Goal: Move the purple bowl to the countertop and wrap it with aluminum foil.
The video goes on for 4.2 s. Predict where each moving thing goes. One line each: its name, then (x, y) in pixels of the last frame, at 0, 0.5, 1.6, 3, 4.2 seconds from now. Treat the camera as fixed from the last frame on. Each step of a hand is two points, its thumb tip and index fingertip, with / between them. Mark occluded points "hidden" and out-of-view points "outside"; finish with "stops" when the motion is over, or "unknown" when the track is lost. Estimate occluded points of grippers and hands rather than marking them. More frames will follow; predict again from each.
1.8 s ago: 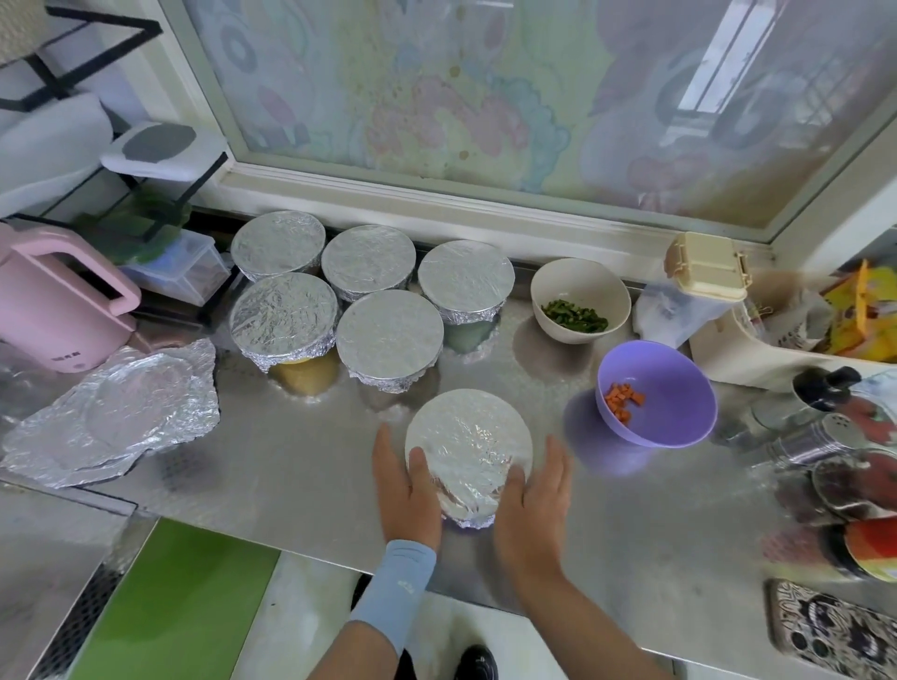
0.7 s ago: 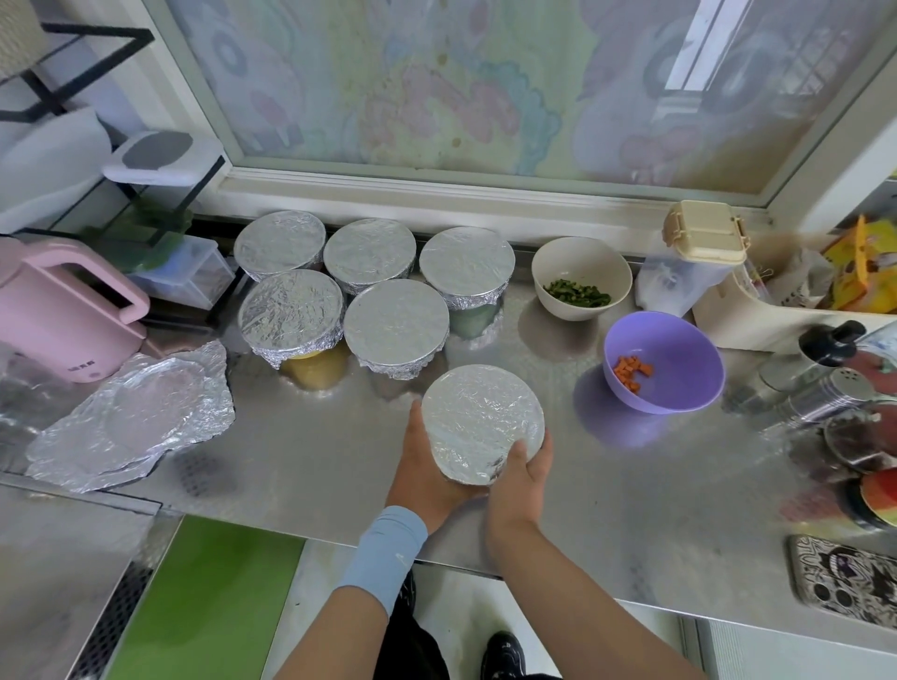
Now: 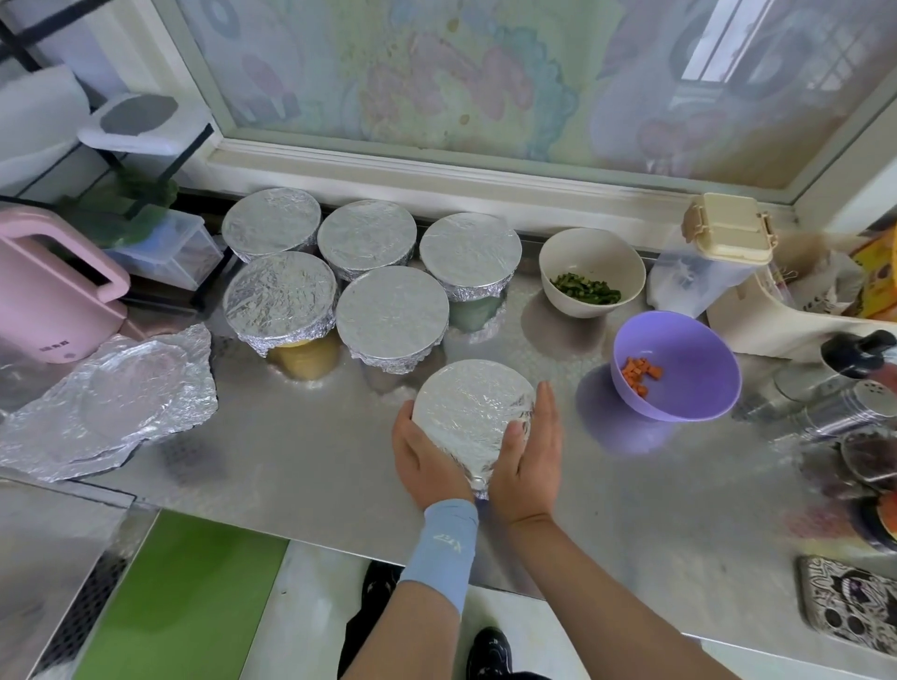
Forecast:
foil-covered purple bowl: (474, 421) (476, 424) (481, 431) (475, 449) (476, 457)
left hand: (407, 422)/(415, 398) (429, 374)/(434, 347) (473, 357)/(481, 364) (432, 385)/(439, 400) (458, 377)/(479, 385)
right hand: (518, 418)/(540, 387) (514, 388)/(518, 352) (489, 362)/(484, 365) (509, 378)/(508, 368) (522, 413)/(513, 436)

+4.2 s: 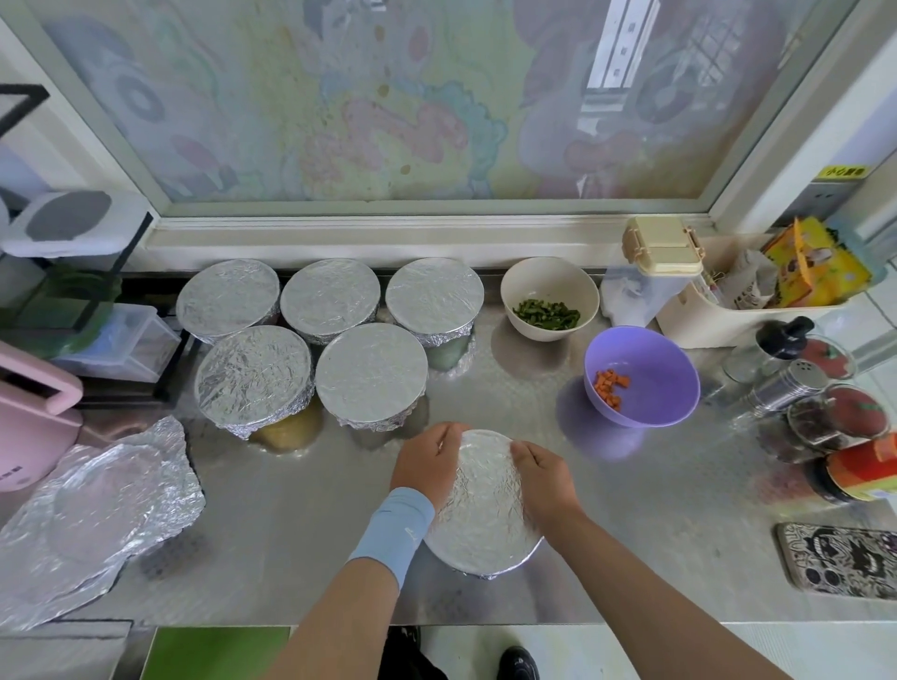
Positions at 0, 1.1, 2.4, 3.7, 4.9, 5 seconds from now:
foil-covered purple bowl: (482, 502) (476, 499) (476, 492) (471, 484) (477, 468) (475, 471)
left hand: (450, 428)/(471, 431) (418, 477)/(421, 448) (501, 576)/(420, 453) (417, 533)/(400, 524) (429, 459)/(401, 431) (485, 507)/(413, 432)
right hand: (516, 448)/(512, 474) (533, 471)/(515, 452) (493, 577)/(525, 437) (516, 457)/(522, 416) (522, 454)/(526, 410) (503, 473)/(510, 398)

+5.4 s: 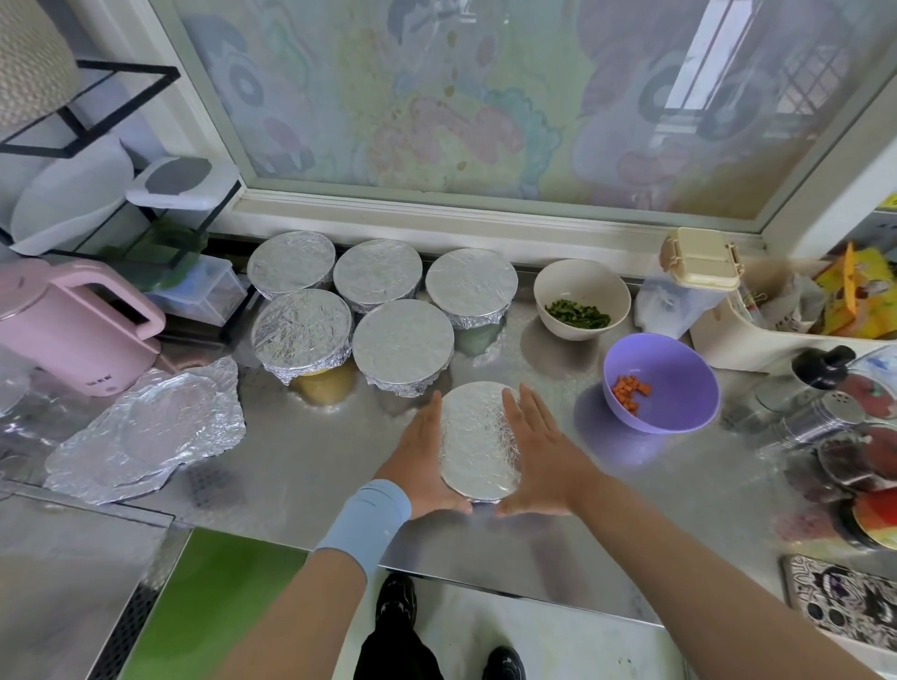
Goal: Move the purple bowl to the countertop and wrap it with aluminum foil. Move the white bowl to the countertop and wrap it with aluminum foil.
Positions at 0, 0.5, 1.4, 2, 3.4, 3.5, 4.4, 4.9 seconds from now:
foil-covered purple bowl: (479, 442) (483, 442) (518, 383) stops
white bowl of chopped greens: (582, 299) (582, 299) (582, 299) (582, 288) (394, 457) (388, 475) (388, 464) (388, 464)
purple bowl of diced carrots: (660, 383) (660, 383) (660, 383) (660, 383) (660, 383) (660, 383) (660, 383) (664, 413)
left hand: (477, 512)/(436, 390) (417, 450)/(419, 413) (468, 362)/(474, 356) (552, 273)/(553, 264) (354, 408)/(338, 412) (350, 427)/(334, 429) (564, 355)/(564, 336) (616, 354)/(609, 350)
right hand: (491, 514)/(511, 388) (540, 429)/(547, 395) (576, 377)/(568, 372) (607, 305)/(602, 311) (444, 437)/(449, 429) (438, 452)/(442, 445) (617, 361)/(602, 339) (625, 361)/(611, 362)

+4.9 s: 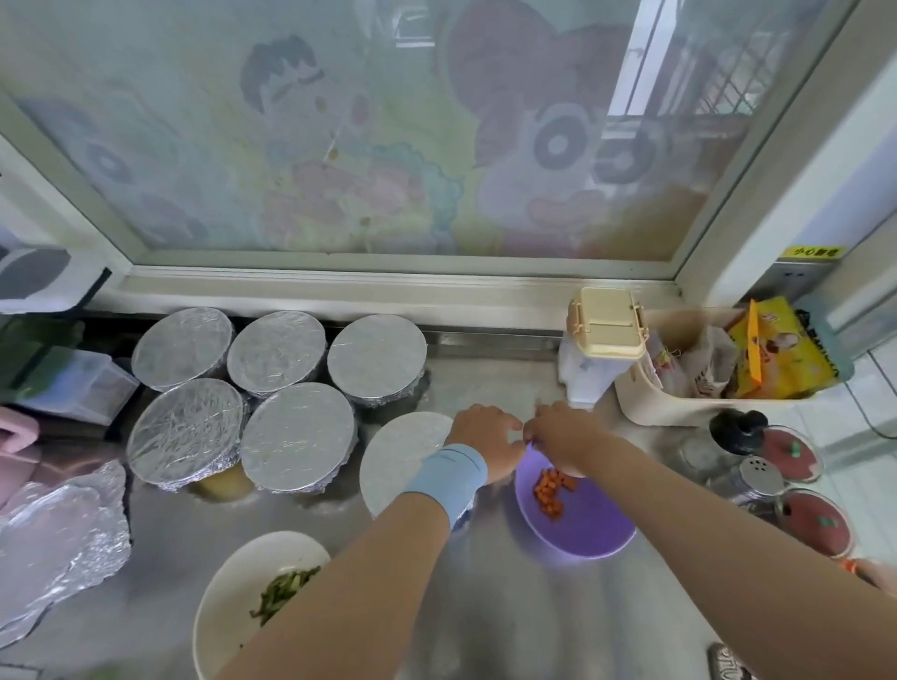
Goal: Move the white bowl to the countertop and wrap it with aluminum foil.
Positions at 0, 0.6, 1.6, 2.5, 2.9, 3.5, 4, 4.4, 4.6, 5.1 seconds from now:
foil-covered purple bowl: (409, 463) (419, 473) (480, 374) (487, 362) stops
purple bowl of diced carrots: (576, 498) (568, 546) (568, 546) (538, 549) (432, 477) (431, 463) stops
aluminum foil sheet: (53, 540) (53, 540) (53, 540) (53, 540) (53, 540) (53, 540) (53, 540) (65, 550) (66, 549) (72, 487)
left hand: (520, 439)/(518, 428) (393, 456)/(381, 421) (456, 397)/(443, 375) (445, 497)/(448, 469) (380, 474)/(375, 449) (321, 434)/(330, 423) (35, 531)/(57, 507) (15, 592)/(31, 567) (0, 591)/(23, 558) outside
right hand: (537, 438)/(525, 436) (409, 535)/(423, 418) (506, 408)/(517, 363) (504, 487)/(472, 494) (447, 445)/(423, 413) (361, 418)/(338, 401) (74, 523)/(77, 521) (65, 535)/(111, 507) (51, 533)/(79, 530) (30, 494)/(39, 481)

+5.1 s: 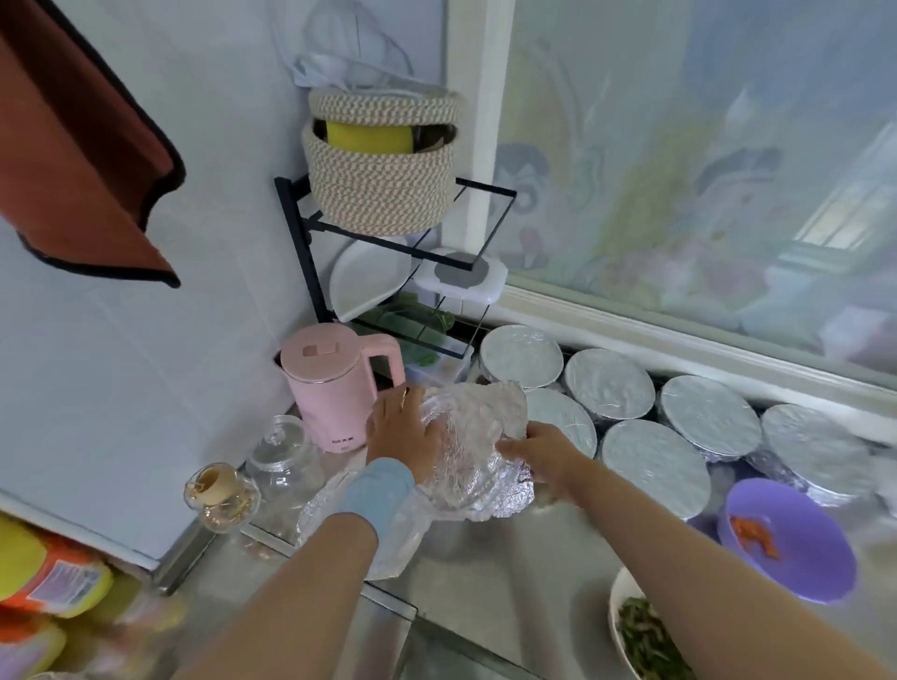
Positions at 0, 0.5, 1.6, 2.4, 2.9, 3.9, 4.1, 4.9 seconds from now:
aluminum foil sheet: (465, 451) (644, 549) (671, 625) (668, 629) (668, 639) (678, 639) (675, 636) (653, 630)
left hand: (431, 419)/(419, 387) (597, 490)/(589, 459) (595, 578)/(597, 548) (648, 587)/(626, 543) (660, 561)/(653, 546) outside/(676, 583) outside/(674, 594) (643, 620)/(612, 572)
right hand: (499, 451)/(497, 441) (713, 543)/(706, 537) (755, 629)/(738, 600) (720, 613)/(711, 602) (699, 575)/(683, 570) outside/(690, 599) outside/(689, 607) (712, 621)/(697, 588)

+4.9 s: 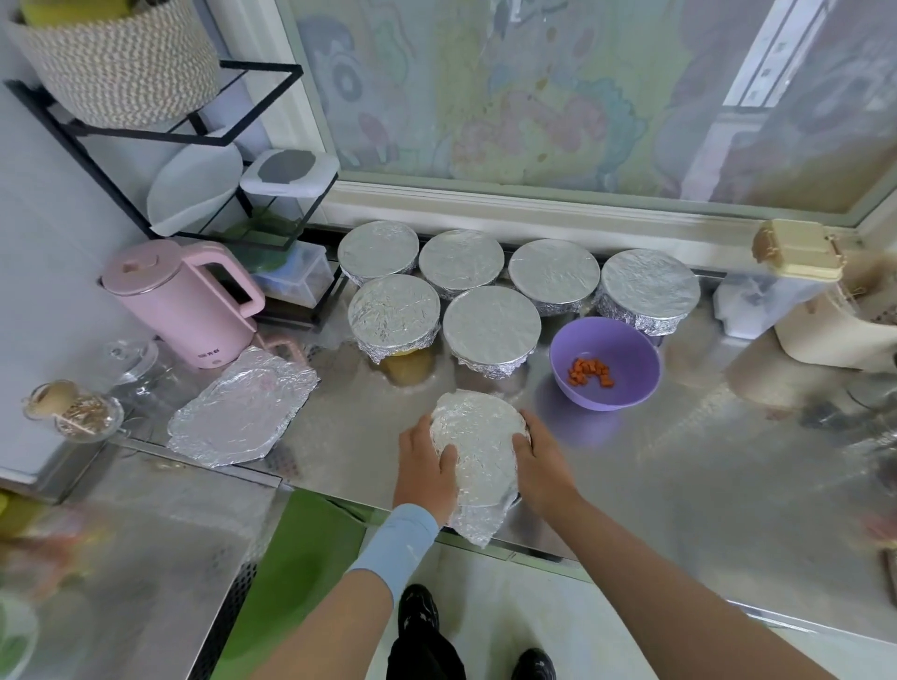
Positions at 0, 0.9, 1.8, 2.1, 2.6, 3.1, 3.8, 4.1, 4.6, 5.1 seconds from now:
aluminum foil sheet: (478, 457) (494, 473) (497, 481) (499, 482) (502, 480) (505, 483) (508, 481) (509, 480) (510, 473) (507, 481)
left hand: (447, 444)/(429, 413) (482, 435)/(467, 388) (489, 435)/(499, 408) (490, 427)/(493, 408) (482, 420)/(490, 411) (511, 432)/(520, 406) (523, 535)/(512, 436) (518, 555)/(515, 439) (543, 531)/(507, 438) (516, 539)/(482, 424)
right hand: (515, 437)/(510, 415) (532, 427)/(543, 423) (519, 421)/(510, 417) (522, 424)/(515, 413) (538, 425)/(525, 422) (544, 451)/(545, 430) (537, 459)/(545, 427) (549, 456)/(536, 437) (539, 466)/(558, 429) (493, 534)/(524, 439)

